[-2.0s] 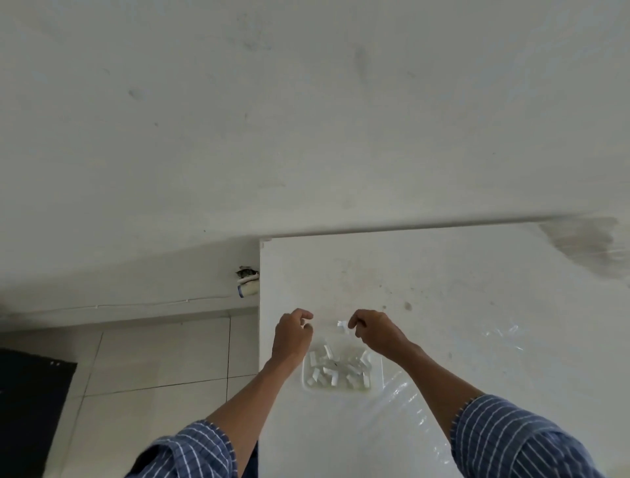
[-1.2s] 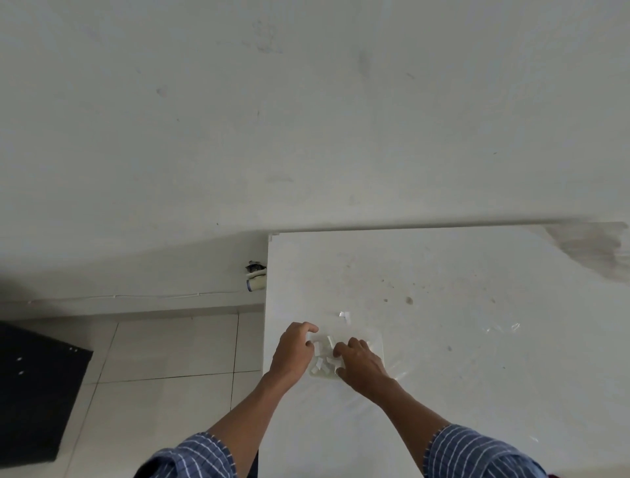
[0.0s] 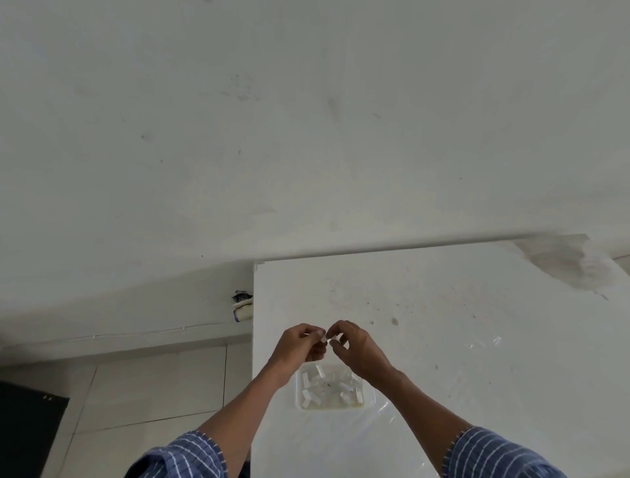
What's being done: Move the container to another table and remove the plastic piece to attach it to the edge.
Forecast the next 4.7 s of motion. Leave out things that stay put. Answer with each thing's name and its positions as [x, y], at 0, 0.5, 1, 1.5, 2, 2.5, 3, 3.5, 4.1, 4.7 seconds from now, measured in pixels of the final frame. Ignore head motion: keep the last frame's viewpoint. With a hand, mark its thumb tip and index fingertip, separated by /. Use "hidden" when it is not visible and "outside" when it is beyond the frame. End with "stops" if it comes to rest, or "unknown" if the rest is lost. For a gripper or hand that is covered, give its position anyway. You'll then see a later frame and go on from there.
clear plastic corner guard: [325, 338] [316, 331] [325, 334] [320, 336] [313, 343] [309, 345] [303, 383] outside outside outside
white adhesive backing paper: hidden hidden hidden [331, 323] [348, 331] [339, 348] stops
left hand: [320, 334]/[324, 337] [314, 330]/[315, 333] [321, 338]/[322, 333] [318, 342]/[321, 330] [311, 345]/[314, 336] [304, 346]/[311, 335] [300, 375]/[302, 377] outside outside outside
right hand: [335, 342]/[329, 340] [322, 335]/[320, 336] [325, 336]/[324, 339] [341, 319]/[337, 323] [356, 327]/[352, 327] [364, 335]/[349, 329] [313, 382]/[310, 386] [282, 470]/[270, 472] outside outside

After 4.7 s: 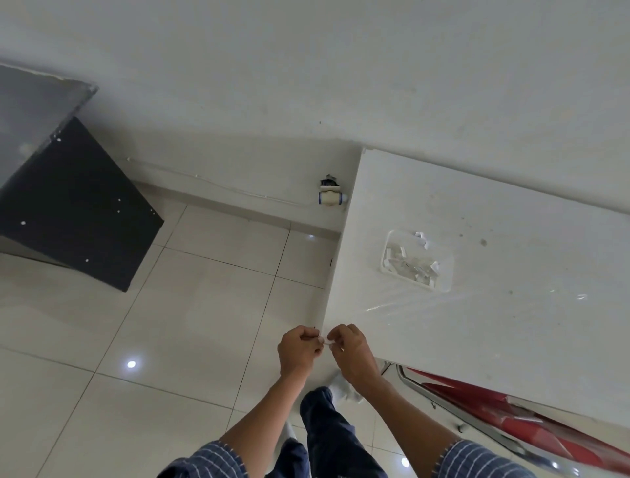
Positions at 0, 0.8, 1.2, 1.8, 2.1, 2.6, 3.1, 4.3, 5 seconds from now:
left hand: [320, 341]/[320, 336] [316, 346]/[319, 336] [317, 342]/[322, 339] [316, 344]/[323, 335] [316, 344]/[319, 334] [308, 327]/[317, 324] [349, 281]/[359, 280] [403, 243]/[409, 238] [475, 246]/[478, 237]
right hand: [335, 345]/[329, 339] [334, 344]/[332, 338] [337, 344]/[333, 341] [336, 344]/[333, 347] [337, 345]/[334, 344] [346, 338]/[338, 337] [421, 299]/[412, 293] [449, 272]/[453, 268] [483, 255]/[484, 247]

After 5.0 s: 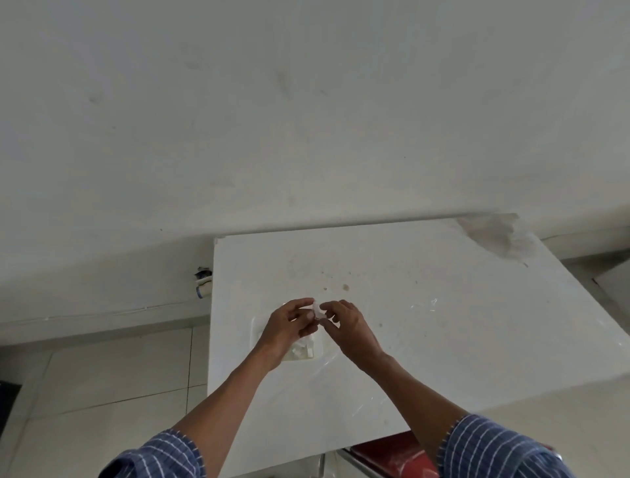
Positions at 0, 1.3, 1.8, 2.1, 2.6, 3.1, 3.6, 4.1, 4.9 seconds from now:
clear plastic corner guard: [319, 313] [488, 318] [460, 305] [451, 300] [473, 289] [501, 277] [507, 280] [522, 293] outside
white adhesive backing paper: hidden hidden hidden hidden hidden [500, 279] [502, 288] [498, 289] [492, 291]
left hand: [311, 315]/[314, 303] [483, 320]/[478, 310] [452, 307]/[451, 299] [442, 303]/[443, 294] [467, 291]/[467, 283] [499, 279]/[496, 271] [504, 280]/[498, 273] [519, 292]/[515, 283] outside
right hand: [321, 320]/[321, 311] [499, 314]/[498, 318] [469, 302]/[476, 302] [461, 298]/[465, 296] [480, 287]/[482, 284] [509, 277]/[513, 272] [511, 284]/[513, 286] [533, 286]/[523, 285] outside/[625, 331]

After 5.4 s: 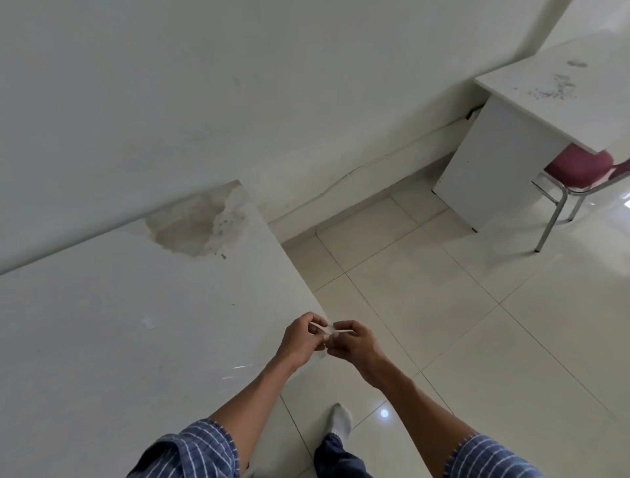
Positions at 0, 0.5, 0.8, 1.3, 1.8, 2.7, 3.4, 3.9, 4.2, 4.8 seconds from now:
clear plastic corner guard: [329, 330] [341, 336] [337, 332] [335, 332] [336, 336] [336, 333] [337, 336] [316, 355] [302, 369] hidden
left hand: [324, 336]/[325, 329] [327, 342]/[332, 332] [335, 348]/[338, 331] [334, 341]/[338, 326] [335, 347]/[338, 328] [332, 348]/[332, 335] [325, 340]/[335, 334] [252, 337]/[261, 326] [111, 406]/[125, 389] outside
right hand: [335, 338]/[334, 332] [349, 344]/[346, 341] [347, 344]/[343, 341] [345, 343]/[343, 341] [345, 341]/[342, 340] [342, 344]/[342, 341] [346, 337]/[342, 338] [303, 321]/[298, 313] [178, 365]/[171, 360] outside

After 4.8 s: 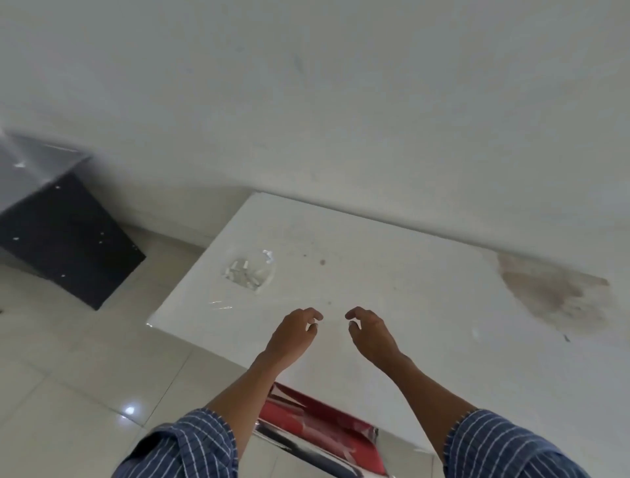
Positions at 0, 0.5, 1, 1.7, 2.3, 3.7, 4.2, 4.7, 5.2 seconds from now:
clear plastic corner guard: hidden hidden hidden hidden hidden [249, 252] [263, 264] [253, 269] [249, 269]
left hand: [312, 324]/[321, 319] [232, 283]/[242, 280] [220, 266]/[227, 261] [222, 269]/[229, 262] [231, 274]/[235, 268] [244, 251]/[249, 252] [260, 260]/[261, 264] [248, 266]/[251, 268] [245, 265]/[253, 264]
right hand: [354, 323]/[348, 317] [272, 282]/[266, 280] [256, 273]/[253, 267] [264, 271]/[257, 265] [265, 282]/[259, 277] [253, 259]/[249, 256] [266, 269]/[267, 269] [270, 274]/[266, 277] [275, 282]/[270, 283]

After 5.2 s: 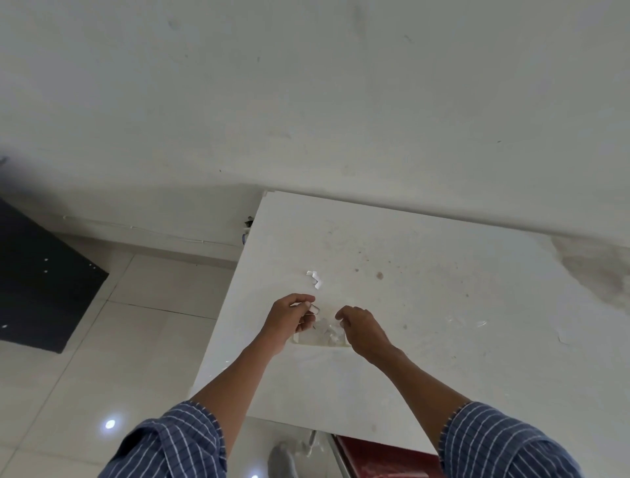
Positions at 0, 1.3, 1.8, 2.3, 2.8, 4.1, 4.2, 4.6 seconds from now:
clear plastic corner guard: [312, 310] outside outside outside outside [603, 325] [589, 329] [569, 347]
white adhesive backing paper: hidden hidden hidden hidden hidden [626, 341] [611, 335] [580, 338]
left hand: [306, 306]/[315, 302] outside outside outside outside [601, 325]/[598, 322] [586, 327]/[584, 323] [565, 352]/[573, 345]
right hand: [346, 320]/[337, 319] outside outside outside outside [627, 337]/[626, 336] [612, 331]/[610, 330] [585, 335]/[583, 337]

